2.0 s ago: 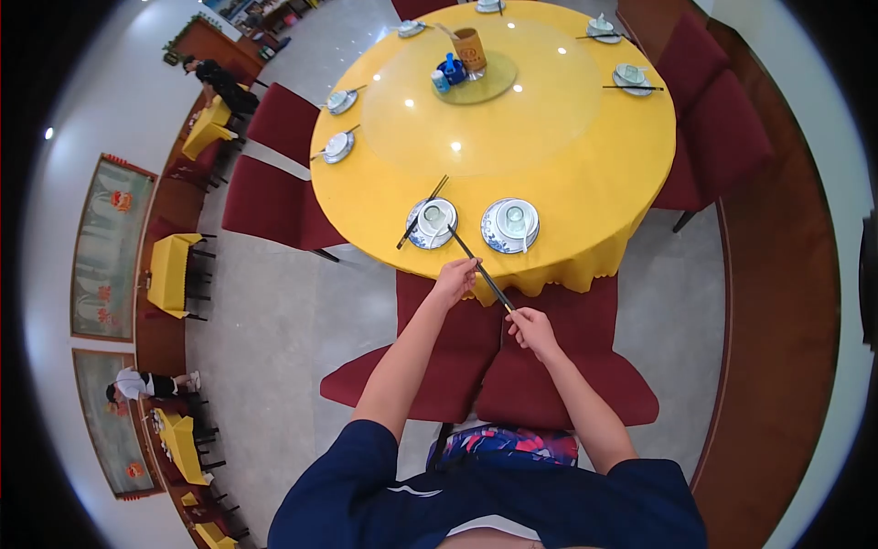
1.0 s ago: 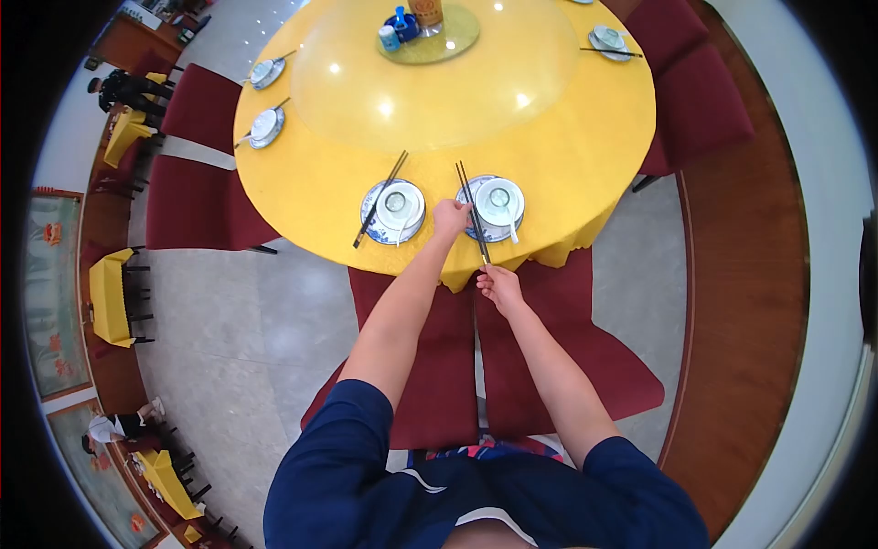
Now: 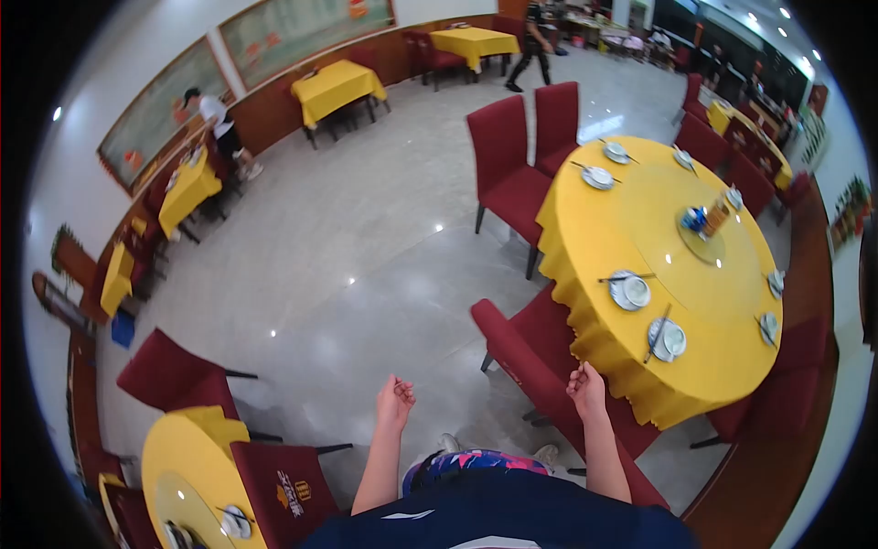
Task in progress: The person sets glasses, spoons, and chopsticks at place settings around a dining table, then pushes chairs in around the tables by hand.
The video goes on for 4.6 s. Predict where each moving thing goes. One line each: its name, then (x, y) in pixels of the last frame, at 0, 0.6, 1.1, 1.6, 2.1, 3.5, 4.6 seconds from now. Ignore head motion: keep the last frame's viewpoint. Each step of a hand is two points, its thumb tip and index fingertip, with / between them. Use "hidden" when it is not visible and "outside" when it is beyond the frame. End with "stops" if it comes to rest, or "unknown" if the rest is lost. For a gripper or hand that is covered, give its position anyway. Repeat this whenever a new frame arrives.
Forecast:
left hand: (389, 376)/(398, 381) (331, 318)/(336, 324) (284, 245)/(292, 250) (266, 215)/(268, 219) (260, 155)/(260, 160) (267, 103)/(266, 106) (254, 100)/(255, 101)
right hand: (586, 363)/(580, 372) (440, 291)/(437, 301) (341, 197)/(345, 206) (316, 166)/(317, 172) (319, 151)/(318, 156) (290, 101)/(289, 103) (271, 86)/(270, 88)

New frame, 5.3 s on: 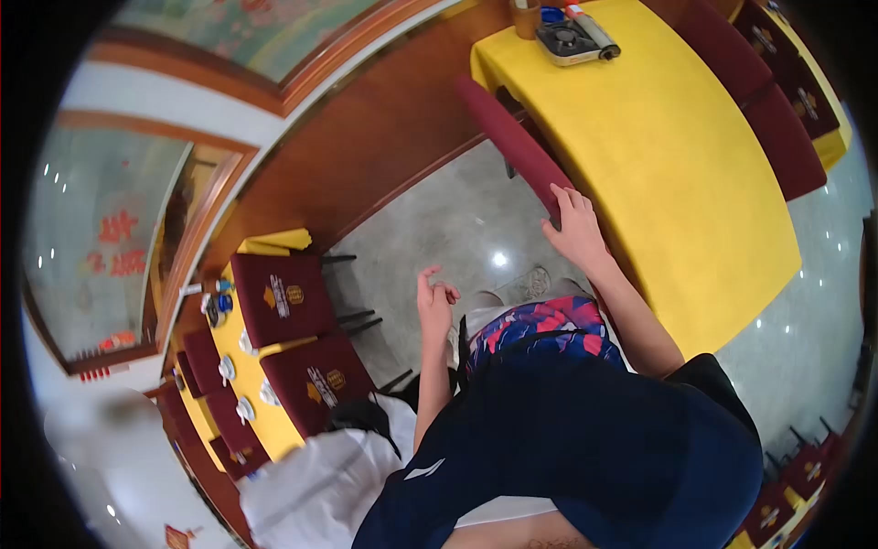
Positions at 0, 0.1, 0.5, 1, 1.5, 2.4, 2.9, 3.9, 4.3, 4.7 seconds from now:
maroon upholstered chair: (508, 135) (508, 135) (523, 159) (537, 174) (523, 162) (488, 187) (479, 178) (473, 171) stops
maroon upholstered chair: (604, 281) (604, 281) (604, 281) (604, 281) (604, 281) (604, 281) (604, 281) (604, 281) (640, 278) (636, 271)
left hand: (441, 284)/(442, 268) (443, 245)/(440, 224) (464, 92)/(478, 62) (477, 92)/(495, 82) (466, 95)/(483, 89) (407, 127)/(421, 123) (414, 182)/(442, 167) (596, 240)/(626, 205) (621, 230)/(647, 213) (617, 230)/(633, 216)
right hand: (548, 221)/(557, 194) (555, 225)/(570, 182) (553, 185)/(571, 154) (558, 179)/(567, 158) (541, 189)/(548, 175) (463, 230)/(474, 215) (447, 238)/(459, 217) (615, 354)/(650, 360) (682, 353)/(706, 333) (684, 352)/(692, 342)

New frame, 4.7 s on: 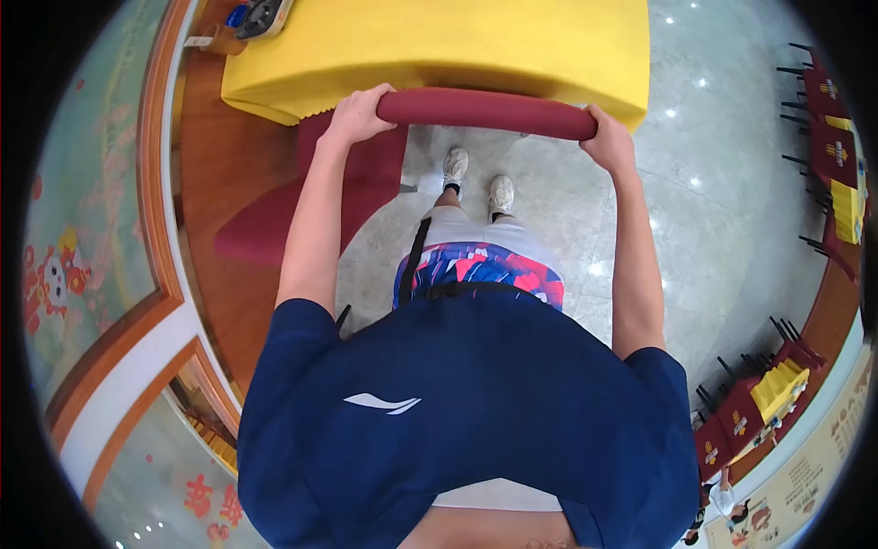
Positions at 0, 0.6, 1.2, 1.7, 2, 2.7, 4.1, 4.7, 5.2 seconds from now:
maroon upholstered chair: (487, 113) (470, 190) (458, 228) (498, 207) (503, 162) stops
left hand: (393, 120)/(393, 93) (383, 216)/(381, 190) (372, 263)/(372, 238) (453, 267)/(454, 231) (606, 225)/(603, 208) (747, 73)/(742, 74) unknown
right hand: (588, 132)/(586, 114) (570, 221)/(567, 202) (539, 283)/(541, 256) (653, 287)/(656, 259) (711, 220)/(710, 200) (771, 103)/(765, 97) unknown

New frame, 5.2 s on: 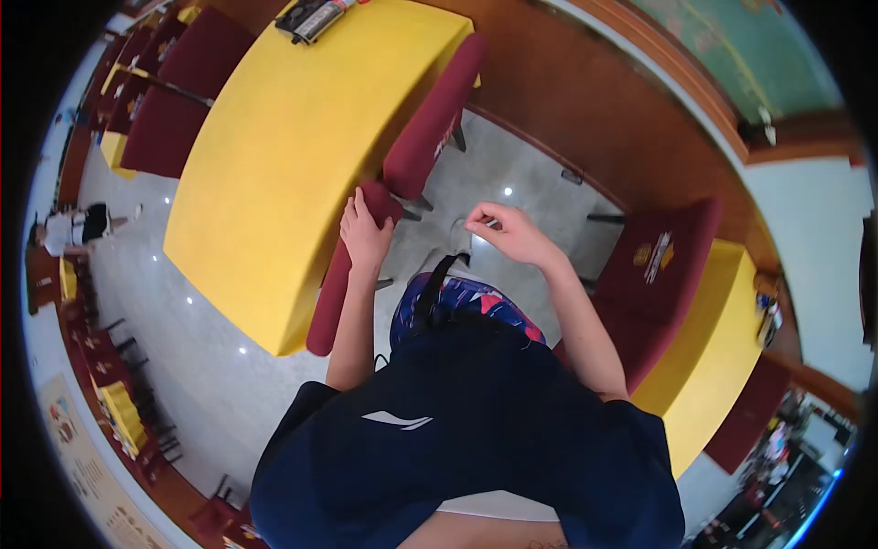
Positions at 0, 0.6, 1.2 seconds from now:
maroon upholstered chair: (434, 121) (428, 122) (469, 134)
left hand: (384, 218)/(360, 191) (403, 179)/(374, 153) (453, 185)/(437, 174)
right hand: (475, 229)/(475, 226) (474, 47)/(443, 37) (515, 56)/(498, 56)

